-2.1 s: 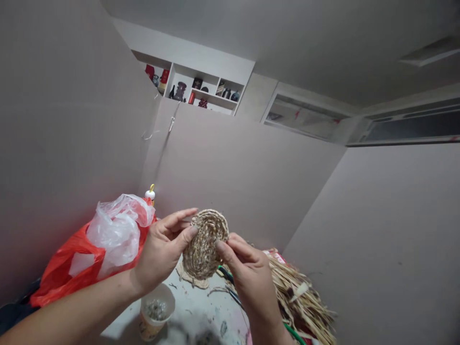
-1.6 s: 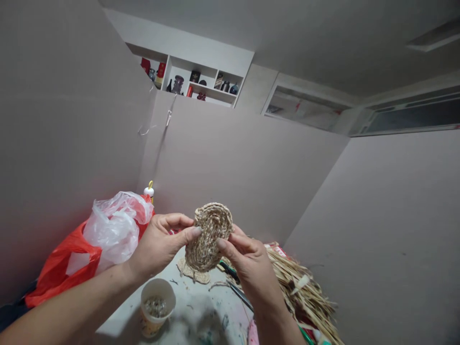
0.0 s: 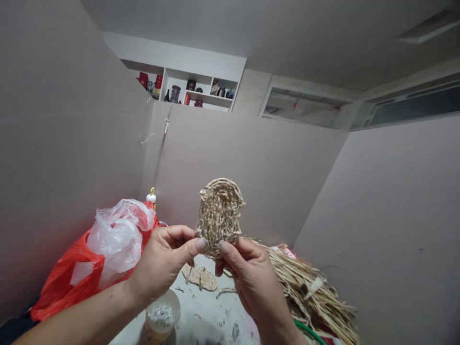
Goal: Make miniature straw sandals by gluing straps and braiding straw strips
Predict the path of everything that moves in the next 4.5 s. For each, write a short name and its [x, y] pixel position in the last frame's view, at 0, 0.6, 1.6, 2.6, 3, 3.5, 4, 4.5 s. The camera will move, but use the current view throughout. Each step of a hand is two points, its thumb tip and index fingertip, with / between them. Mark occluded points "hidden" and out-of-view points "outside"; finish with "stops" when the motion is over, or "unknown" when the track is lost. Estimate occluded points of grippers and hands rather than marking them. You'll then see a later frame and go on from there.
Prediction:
miniature woven straw sandal: [219, 217] [221, 219] [223, 219] [219, 217] [213, 214] [210, 220] [207, 218] [214, 217]
left hand: [207, 241]/[205, 248] [209, 247]/[207, 256] [209, 245]/[205, 251] [207, 239]/[205, 239] [205, 240]/[206, 239] [210, 247]/[211, 252] [206, 240]/[208, 246] [206, 239]/[207, 242]
right hand: [219, 245]/[218, 259] [215, 246]/[214, 266] [218, 246]/[217, 253] [222, 245]/[215, 251] [218, 244]/[218, 264] [213, 250]/[216, 270] [216, 241]/[213, 264] [217, 247]/[218, 264]

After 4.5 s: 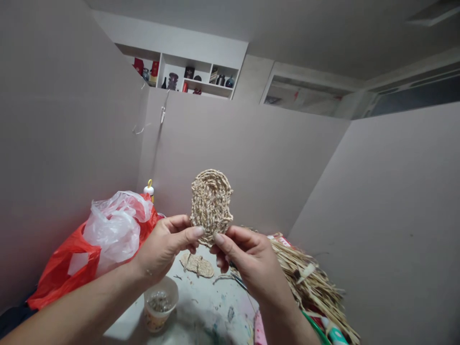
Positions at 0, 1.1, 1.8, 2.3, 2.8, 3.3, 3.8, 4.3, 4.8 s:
miniature woven straw sandal: [211, 207] [207, 207] [194, 209] [192, 206] [200, 197] [181, 188] [183, 192] [190, 189] [201, 186]
left hand: [203, 229]/[204, 232] [201, 225]/[201, 230] [193, 215]/[192, 211] [184, 210]/[190, 212] [196, 227]/[201, 212] [180, 210]/[184, 205] [184, 212]/[190, 208] [183, 205]/[187, 202] [182, 204]/[179, 203]
right hand: [214, 237]/[214, 253] [214, 235]/[210, 242] [202, 229]/[199, 233] [231, 232]/[224, 232] [214, 219]/[210, 222] [188, 210]/[187, 215] [188, 214]/[184, 217] [192, 205]/[190, 211] [201, 206]/[198, 210]

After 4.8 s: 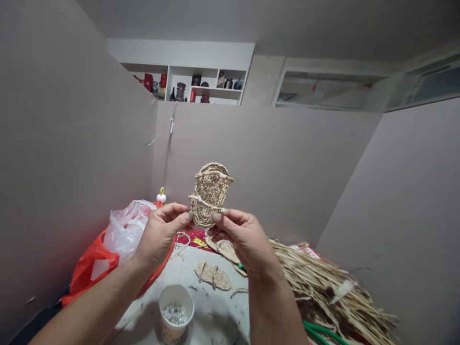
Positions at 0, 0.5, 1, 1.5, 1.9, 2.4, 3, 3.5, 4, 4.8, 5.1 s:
miniature woven straw sandal: [211, 196] [213, 204] [212, 204] [213, 205] [215, 209] [216, 212] [218, 212] [198, 219] [209, 227] [211, 229] [211, 235]
left hand: [193, 215]/[190, 213] [193, 214]/[190, 200] [196, 217]/[191, 206] [195, 217]/[192, 215] [198, 223]/[193, 221] [200, 227]/[193, 228] [199, 226]/[200, 223] [188, 213]/[187, 217] [196, 223]/[196, 220] [201, 228]/[197, 228] [199, 228]/[198, 229]
right hand: [212, 216]/[209, 220] [208, 220]/[209, 225] [208, 221]/[209, 228] [204, 227]/[204, 226] [201, 231]/[204, 233] [201, 232]/[202, 235] [209, 229]/[208, 226] [207, 254]/[198, 242] [214, 225]/[214, 234] [212, 224]/[209, 229] [212, 227]/[210, 226]

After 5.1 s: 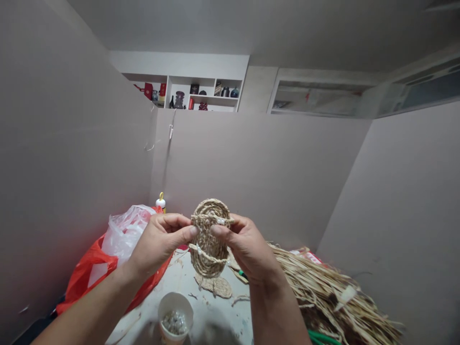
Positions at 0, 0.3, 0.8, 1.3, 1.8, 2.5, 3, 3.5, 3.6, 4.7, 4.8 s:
miniature woven straw sandal: [210, 238] [213, 240] [216, 242] [214, 236] [208, 234] [196, 238] [193, 232] [198, 236] [196, 237] [191, 236] [191, 233]
left hand: [198, 231]/[196, 232] [201, 235]/[198, 234] [202, 235]/[205, 230] [204, 235]/[203, 236] [198, 226]/[196, 224] [203, 232]/[206, 231] [201, 229]/[202, 225] [203, 233]/[207, 223] [202, 230]/[203, 220] [200, 228]/[199, 222] [197, 223]/[198, 220]
right hand: [211, 230]/[209, 229] [209, 233]/[210, 232] [209, 230]/[208, 232] [205, 228]/[205, 232] [219, 233]/[220, 234] [204, 234]/[204, 237] [200, 230]/[201, 232] [207, 228]/[206, 229] [206, 229]/[205, 228] [201, 227]/[198, 226] [206, 224]/[200, 223]

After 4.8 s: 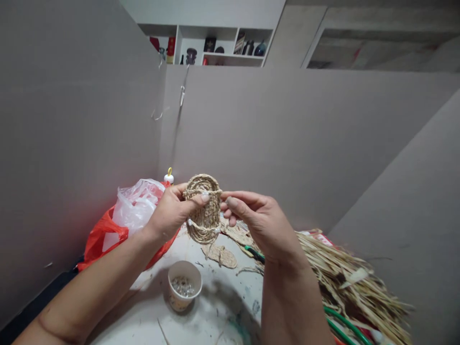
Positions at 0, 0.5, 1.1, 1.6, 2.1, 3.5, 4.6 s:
miniature woven straw sandal: [203, 208] [221, 189] [237, 182] [229, 186] [220, 192] [219, 203] [206, 230]
left hand: [212, 198]/[212, 194] [201, 184]/[209, 188] [208, 191]/[209, 190] [200, 179]/[188, 196] [202, 188]/[202, 191] [204, 194]/[209, 188] [210, 201]/[205, 188]
right hand: [223, 199]/[214, 198] [233, 193]/[232, 196] [249, 187]/[249, 191] [244, 190]/[242, 193] [235, 194]/[232, 198] [235, 201]/[231, 204] [209, 222]/[209, 229]

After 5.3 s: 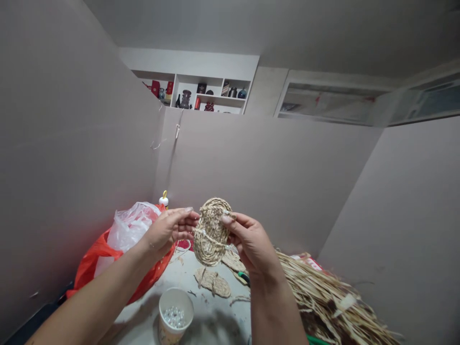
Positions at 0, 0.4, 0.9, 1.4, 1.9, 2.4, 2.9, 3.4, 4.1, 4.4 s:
miniature woven straw sandal: [212, 231] [214, 225] [208, 212] [209, 213] [226, 224] [223, 226] [215, 233] [216, 235] [200, 239] [198, 234]
left hand: [194, 209]/[198, 218] [200, 217]/[205, 218] [201, 224]/[195, 213] [202, 223]/[197, 215] [195, 215]/[199, 213] [203, 226]/[201, 228] [204, 227]/[202, 235] [205, 233]/[203, 241] [206, 237]/[211, 230] [205, 233]/[207, 225]
right hand: [221, 218]/[220, 221] [223, 214]/[222, 217] [219, 215]/[213, 221] [215, 218]/[216, 231] [230, 223]/[229, 232] [224, 224]/[225, 231] [221, 230]/[222, 245] [226, 233]/[233, 255] [212, 240]/[215, 258] [213, 237]/[212, 239]

